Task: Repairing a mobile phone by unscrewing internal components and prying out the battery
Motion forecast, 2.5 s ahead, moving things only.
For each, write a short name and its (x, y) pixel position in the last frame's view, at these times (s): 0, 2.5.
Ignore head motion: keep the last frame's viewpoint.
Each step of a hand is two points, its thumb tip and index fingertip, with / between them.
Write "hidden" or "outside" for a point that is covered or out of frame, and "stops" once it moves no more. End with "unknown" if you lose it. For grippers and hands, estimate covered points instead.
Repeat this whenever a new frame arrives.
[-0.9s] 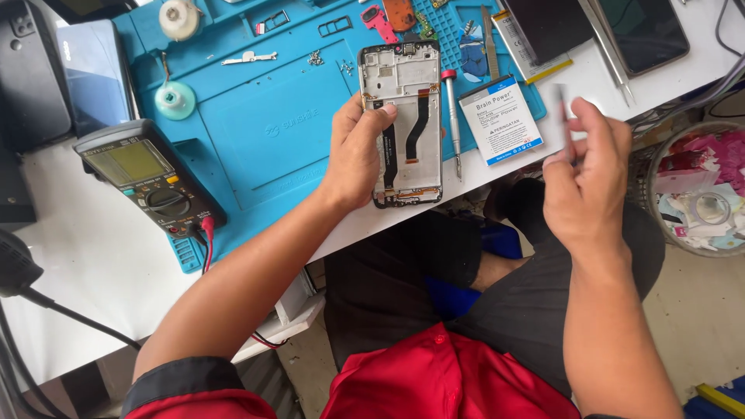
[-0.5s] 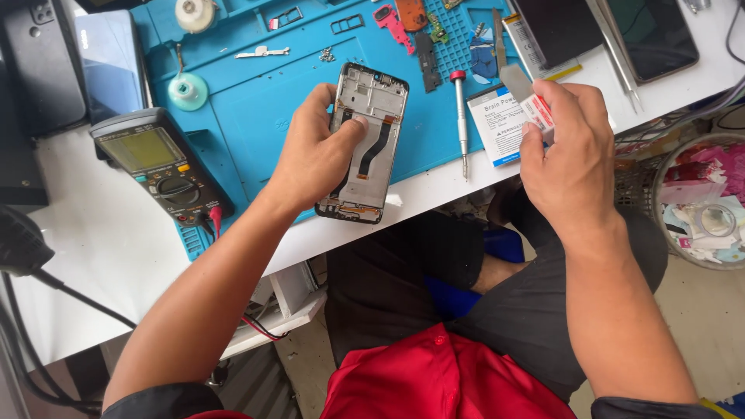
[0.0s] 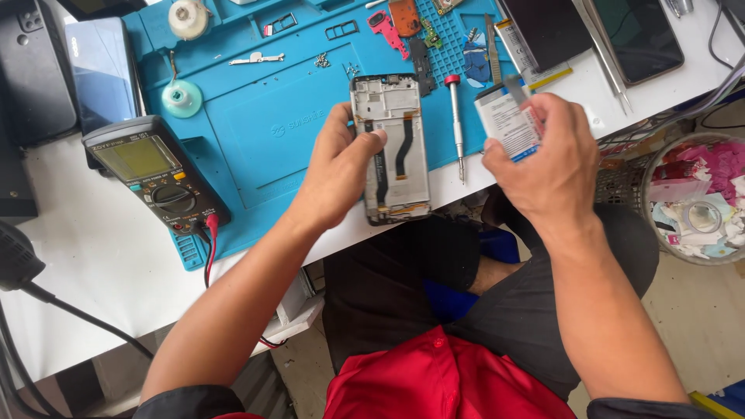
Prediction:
flat metal pry tool with red and white label: (523, 102) (504, 93)
left hand: (378, 134)/(381, 114) outside
right hand: (492, 145)/(536, 108) (518, 120)/(522, 96)

